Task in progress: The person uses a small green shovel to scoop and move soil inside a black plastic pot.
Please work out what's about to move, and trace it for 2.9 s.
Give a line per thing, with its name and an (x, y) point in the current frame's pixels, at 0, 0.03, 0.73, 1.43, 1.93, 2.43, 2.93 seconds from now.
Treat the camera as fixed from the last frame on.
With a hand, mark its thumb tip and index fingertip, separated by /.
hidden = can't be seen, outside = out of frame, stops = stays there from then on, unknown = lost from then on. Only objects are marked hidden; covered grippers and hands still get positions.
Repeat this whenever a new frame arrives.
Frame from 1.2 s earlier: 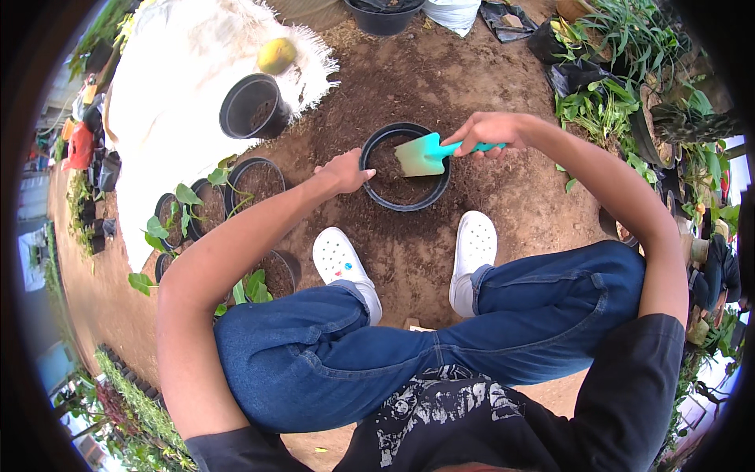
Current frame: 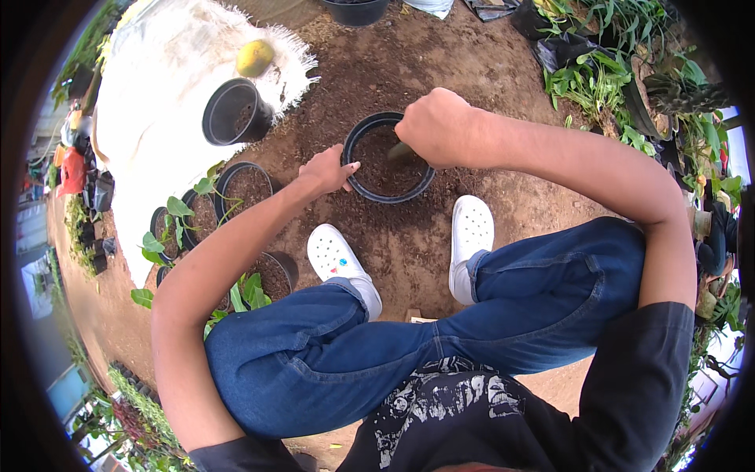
small green shovel: (405, 151) (391, 142) (412, 151) (416, 167) (414, 168) (413, 165) hidden
right hand: (432, 150)/(433, 144) (429, 145)/(431, 138) (437, 137)/(440, 135) (431, 159)/(441, 165) (436, 171)/(453, 178) (435, 161)/(453, 164) (436, 148)/(437, 137)

